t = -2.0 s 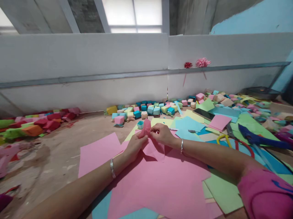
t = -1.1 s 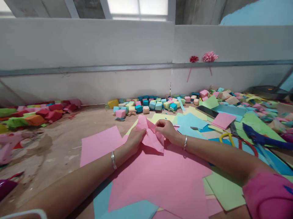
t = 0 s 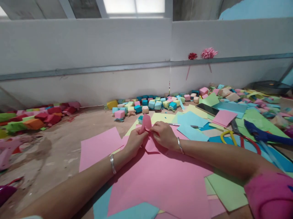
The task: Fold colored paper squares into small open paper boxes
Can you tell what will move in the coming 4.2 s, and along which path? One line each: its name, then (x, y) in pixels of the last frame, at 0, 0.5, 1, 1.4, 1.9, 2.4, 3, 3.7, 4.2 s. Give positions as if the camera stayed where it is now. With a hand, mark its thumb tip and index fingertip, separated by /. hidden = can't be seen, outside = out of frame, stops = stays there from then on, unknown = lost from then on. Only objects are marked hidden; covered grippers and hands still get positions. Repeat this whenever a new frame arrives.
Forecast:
left hand: (150, 135)/(150, 135) (152, 130)/(152, 133) (150, 134)/(150, 133) (149, 133)/(149, 133) (149, 133)/(151, 129) (149, 132)/(150, 127) (147, 130)/(147, 132) (148, 129)/(148, 128) (148, 132)/(148, 133)
right hand: (152, 132)/(150, 134) (153, 130)/(152, 126) (153, 132)/(152, 132) (155, 129)/(153, 126) (154, 131)/(153, 128) (155, 128)/(157, 128) (154, 126)/(155, 126) (157, 127)/(158, 126) (154, 127)/(154, 127)

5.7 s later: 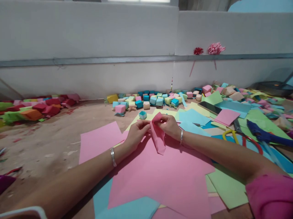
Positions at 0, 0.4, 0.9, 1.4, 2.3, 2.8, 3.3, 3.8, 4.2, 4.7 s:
pink paper folded into a box: (157, 132) (158, 134) (155, 135) (154, 138) (153, 142) (156, 141) (154, 143) (156, 146) (152, 139) (145, 147)
left hand: (153, 126)/(153, 124) (153, 126)/(152, 125) (152, 126)/(151, 125) (152, 131)/(153, 127) (151, 131)/(151, 130) (153, 132)/(153, 128) (151, 129)/(151, 124) (152, 132)/(150, 130) (157, 135)/(155, 124) (151, 121)/(159, 130)
right hand: (156, 122)/(153, 123) (156, 123)/(156, 124) (157, 125)/(160, 127) (156, 129)/(158, 130) (159, 130)/(156, 129) (160, 131)/(157, 131) (154, 128)/(153, 128) (158, 130)/(155, 134) (156, 132)/(154, 132) (156, 134)/(153, 133)

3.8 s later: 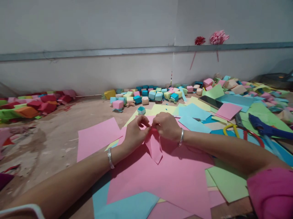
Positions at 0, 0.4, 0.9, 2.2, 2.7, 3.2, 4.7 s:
pink paper folded into a box: (154, 142) (150, 135) (143, 143) (149, 115) (151, 109) (152, 110) (153, 117)
left hand: (151, 128)/(148, 126) (155, 131)/(153, 120) (149, 117)/(157, 125) (151, 121)/(156, 121) (154, 121)/(149, 117) (152, 121)/(146, 114) (152, 132)/(154, 116)
right hand: (156, 126)/(154, 129) (155, 128)/(153, 128) (154, 130)/(151, 129) (158, 119)/(155, 120) (154, 116)/(155, 121) (158, 113)/(160, 114) (156, 118)/(157, 111)

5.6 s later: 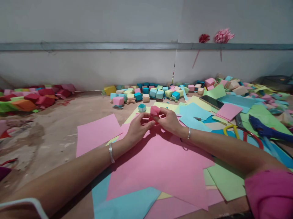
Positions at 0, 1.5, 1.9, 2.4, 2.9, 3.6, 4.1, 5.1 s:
pink paper folded into a box: (155, 113) (155, 121) (154, 118) (152, 119) (155, 121) (154, 123) stops
left hand: (156, 121)/(153, 117) (151, 114)/(152, 118) (149, 113)/(149, 115) (149, 114)/(149, 117) (152, 116)/(159, 113) (150, 117)/(159, 122) (153, 119)/(160, 121) (155, 122)/(160, 124)
right hand: (154, 117)/(154, 116) (152, 117)/(158, 116) (163, 113)/(155, 114) (155, 115)/(152, 114) (160, 118)/(159, 121) (160, 118)/(160, 121) (161, 122)/(160, 123) (158, 120)/(159, 124)

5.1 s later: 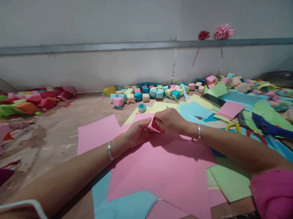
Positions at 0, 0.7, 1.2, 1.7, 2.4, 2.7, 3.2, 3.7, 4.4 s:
pink paper folded into a box: (155, 125) (157, 126) (155, 123) (155, 123) (149, 116) (151, 107) (161, 106) stops
left hand: (154, 121)/(160, 123) (157, 123)/(162, 121) (154, 119)/(158, 121) (153, 120)/(159, 122) (149, 117)/(153, 115) (149, 116)/(156, 117) (166, 153)/(175, 148) stops
right hand: (157, 120)/(159, 123) (162, 126)/(161, 126) (161, 121)/(159, 120) (159, 120)/(157, 119) (150, 114)/(150, 108) (154, 110)/(157, 114) (163, 108)/(164, 110) (168, 106)/(162, 103) (163, 105)/(162, 109)

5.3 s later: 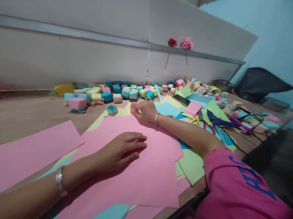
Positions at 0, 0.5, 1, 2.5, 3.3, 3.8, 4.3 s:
light blue paper piece: (168, 112) (168, 112) (168, 112) (145, 122) (160, 107) stops
small flat pink paper square: (194, 108) (194, 108) (194, 108) (194, 108) (191, 108) (145, 125) (139, 121)
left hand: (138, 153)/(149, 148) (137, 151)/(148, 147) (138, 151)/(149, 146) (135, 126)/(132, 119) (133, 128)/(131, 121) (134, 136)/(128, 111) (128, 126)/(124, 129)

